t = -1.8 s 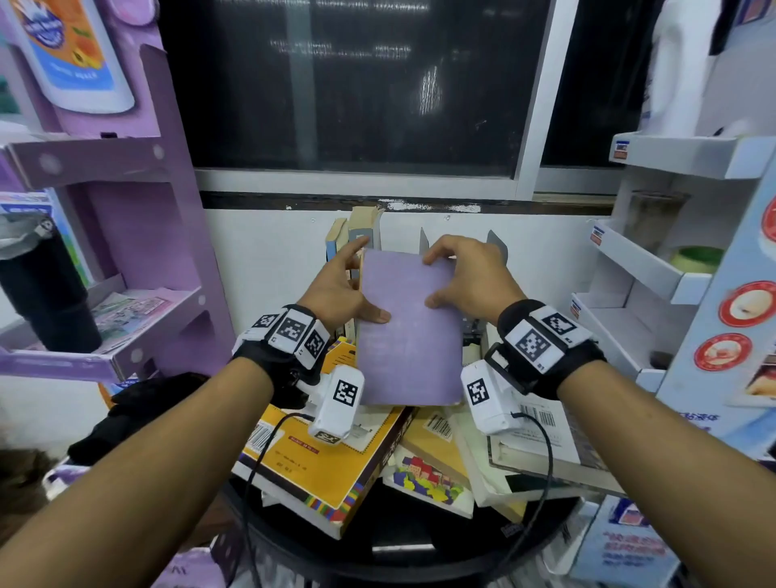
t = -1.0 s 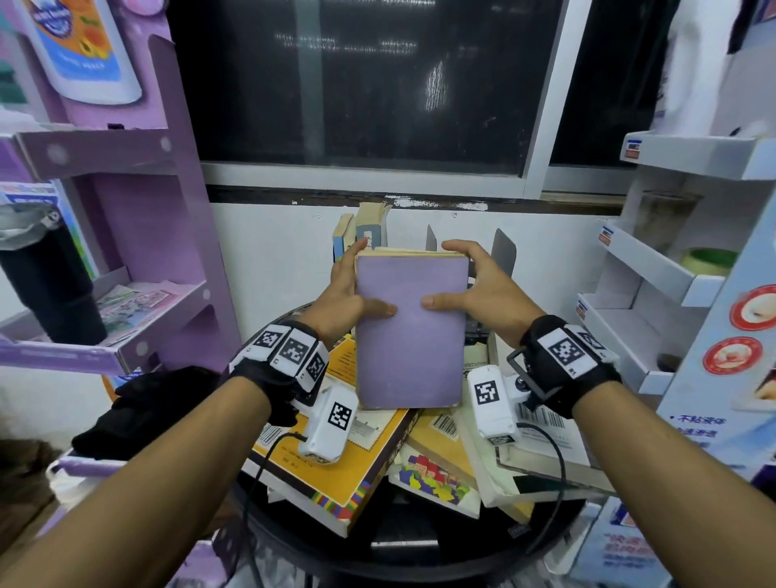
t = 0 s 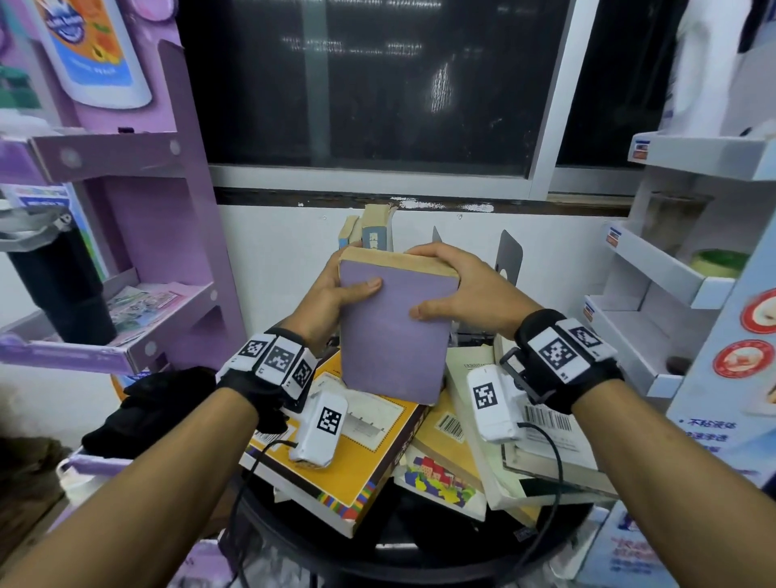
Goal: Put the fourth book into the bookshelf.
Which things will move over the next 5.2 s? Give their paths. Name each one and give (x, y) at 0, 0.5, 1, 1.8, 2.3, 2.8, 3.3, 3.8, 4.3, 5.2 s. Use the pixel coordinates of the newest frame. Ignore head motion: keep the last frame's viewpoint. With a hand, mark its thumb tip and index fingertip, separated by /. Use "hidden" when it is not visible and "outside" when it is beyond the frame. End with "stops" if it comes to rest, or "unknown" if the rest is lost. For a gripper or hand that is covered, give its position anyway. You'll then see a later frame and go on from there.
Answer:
purple book with blue spine: (395, 327) (389, 345) (423, 310) (410, 231) (402, 238) (392, 252) (392, 260) stops
left hand: (382, 285)/(369, 246) (368, 282)/(366, 253) (392, 243)/(386, 221) (391, 226)/(376, 213) (388, 231)/(379, 215) (390, 228)/(380, 213) (390, 228)/(382, 216) (390, 228)/(383, 216) (388, 228)/(382, 215) (384, 235)/(378, 215)
right hand: (409, 307)/(406, 255) (408, 316)/(403, 259) (428, 286)/(434, 232) (420, 250)/(433, 228) (409, 255)/(422, 231) (393, 264)/(412, 243) (381, 288)/(405, 252) (379, 291)/(403, 249) (380, 294)/(401, 247) (385, 283)/(403, 245)

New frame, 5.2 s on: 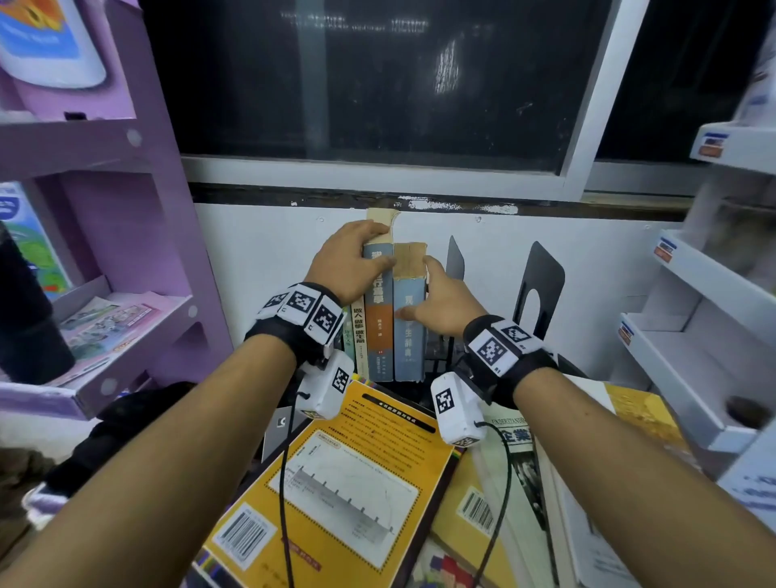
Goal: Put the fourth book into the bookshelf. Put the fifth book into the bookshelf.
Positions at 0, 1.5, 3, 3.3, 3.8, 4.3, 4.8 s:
white book with yellow and gray painting: (624, 424) (624, 488) (612, 386) (612, 390) (599, 405) (550, 377) (514, 289)
left hand: (393, 254)/(386, 227) (589, 431)/(532, 388) (563, 353)/(538, 255) (571, 347)/(545, 265) (543, 336)/(536, 269) (455, 274)/(440, 233) (433, 257)/(403, 216)
right hand: (393, 313)/(416, 263) (633, 429)/(652, 432) (620, 362)/(702, 277) (628, 372)/(715, 281) (642, 371)/(624, 296) (565, 314)/(582, 256) (530, 231)/(553, 186)

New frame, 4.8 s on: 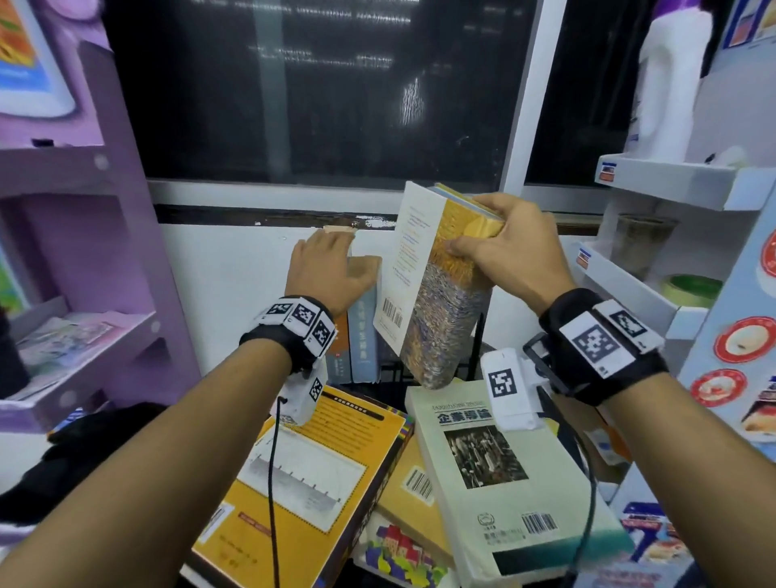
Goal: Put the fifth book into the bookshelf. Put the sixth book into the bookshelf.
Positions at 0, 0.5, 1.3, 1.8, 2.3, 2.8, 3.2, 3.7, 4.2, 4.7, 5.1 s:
white book with yellow and gray painting: (434, 285) (428, 256) (396, 261) (387, 280) (378, 291) (374, 295) (376, 300) (374, 300) (375, 303) (372, 331) (361, 338)
left hand: (377, 265)/(351, 230) (373, 272)/(348, 240) (364, 273)/(344, 237) (350, 283)/(320, 239) (355, 283)/(325, 239) (358, 284)/(330, 239) (360, 285)/(332, 240) (360, 285)/(332, 240) (347, 294)/(326, 244) (337, 326)/(312, 263) (339, 409)/(315, 368)
right hand: (446, 238)/(464, 203) (440, 217)/(462, 181) (403, 230)/(420, 209) (393, 258)/(412, 240) (377, 259)/(401, 253) (362, 301)/(395, 262) (372, 314)/(397, 252) (371, 312)/(394, 253) (370, 309)/(392, 264) (369, 340)/(389, 299) (337, 407)/(366, 363)

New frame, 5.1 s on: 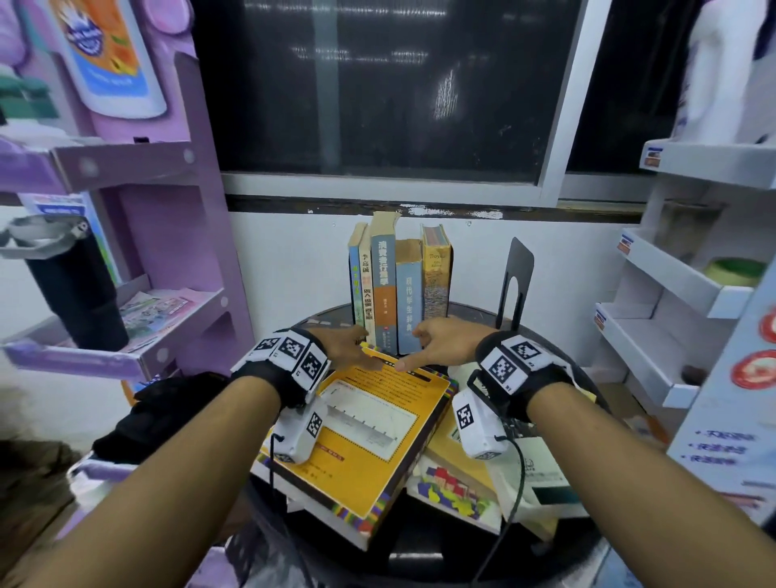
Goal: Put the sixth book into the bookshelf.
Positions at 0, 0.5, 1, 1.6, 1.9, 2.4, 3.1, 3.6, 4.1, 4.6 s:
orange-yellow book with black spine: (358, 434) (356, 435) (356, 434) (345, 411) (358, 374) (368, 336) (370, 338) (425, 323) (500, 308) (510, 288)
left hand: (393, 367)/(368, 336) (362, 396)/(354, 356) (362, 398)/(356, 357) (342, 368)/(339, 312) (350, 341)/(338, 274) (341, 294)/(335, 256) (336, 272)/(341, 258) (397, 249)/(397, 244) (443, 238)/(440, 228) (455, 236)/(443, 222)
right hand: (392, 364)/(414, 332) (392, 403)/(413, 375) (393, 401)/(410, 366) (385, 364)/(388, 317) (390, 328)/(389, 269) (396, 272)/(399, 238) (396, 280)/(391, 241) (455, 257)/(459, 216) (529, 236)/(541, 205) (528, 222)/(546, 190)

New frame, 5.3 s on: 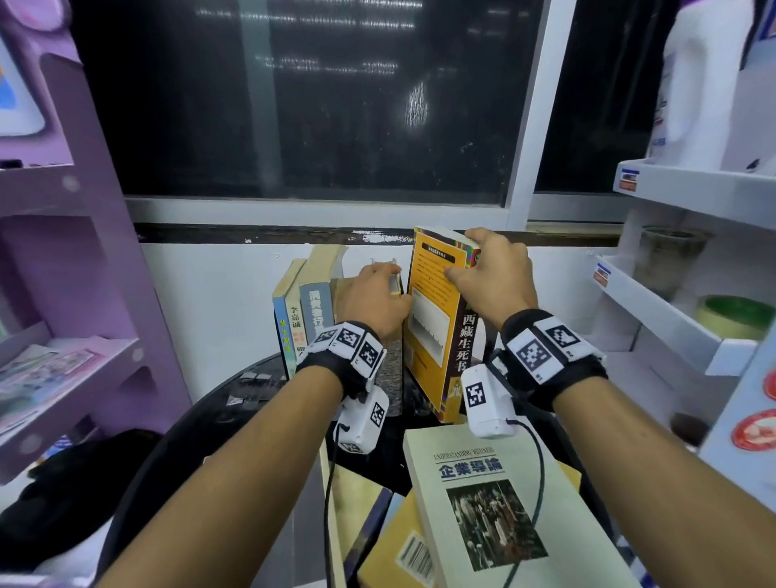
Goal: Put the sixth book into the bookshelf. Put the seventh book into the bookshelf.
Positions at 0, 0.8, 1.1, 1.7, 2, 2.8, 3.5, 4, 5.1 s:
orange-yellow book with black spine: (443, 325) (417, 329) (417, 332) (410, 334) (408, 335) (406, 337) (413, 341) (420, 349) (420, 349)
left hand: (407, 292)/(396, 263) (407, 295)/(398, 265) (408, 320)/(398, 264) (395, 334)/(391, 266) (395, 334)/(390, 268) (398, 337)/(389, 271) (399, 337)/(390, 280) (406, 369)/(393, 308) (472, 472)/(415, 429)
right hand: (449, 259)/(460, 241) (415, 284)/(424, 263) (411, 284)/(425, 255) (402, 325)/(411, 254) (401, 323)/(409, 253) (397, 330)/(411, 260) (407, 336)/(426, 261) (449, 394)/(459, 345) (521, 493)/(533, 465)

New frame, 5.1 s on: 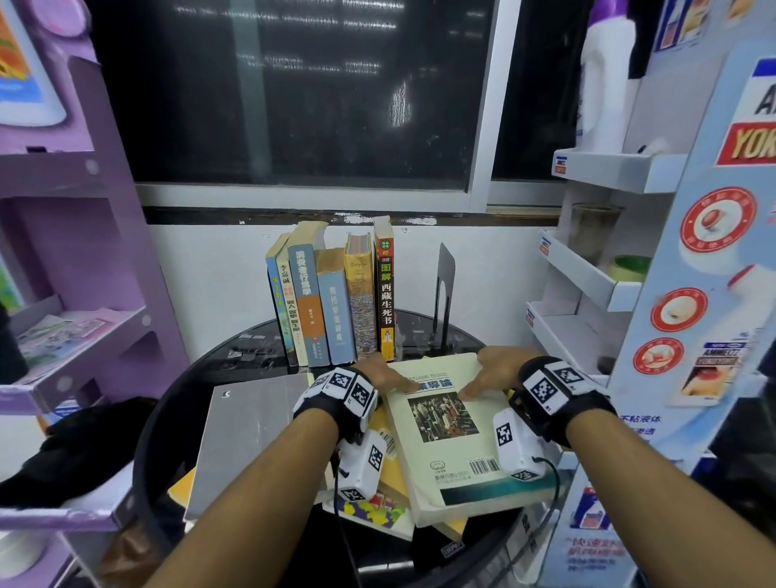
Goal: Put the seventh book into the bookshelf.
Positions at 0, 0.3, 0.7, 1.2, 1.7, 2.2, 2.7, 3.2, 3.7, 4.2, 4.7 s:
pale green book with cover photo: (458, 434) (456, 434) (454, 418) (442, 341) (433, 328) (432, 336) (461, 321) (442, 286) (414, 288) (407, 297) (406, 302)
left hand: (428, 386)/(386, 365) (419, 384)/(391, 356) (418, 361)/(398, 334) (413, 291)/(399, 270) (402, 287)/(399, 260) (399, 276)/(389, 249) (385, 244)/(373, 224) (402, 244)/(390, 222) (396, 257)/(389, 236) (388, 253)/(387, 226) (389, 253)/(387, 226)
right hand: (462, 395)/(475, 380) (462, 394)/(475, 374) (466, 385)/(480, 360) (458, 301)/(496, 263) (455, 277)/(480, 253) (457, 287)/(454, 257) (479, 260)/(483, 235) (453, 230)/(463, 212) (410, 241)/(421, 224) (395, 251)/(403, 235) (396, 291)/(402, 233)

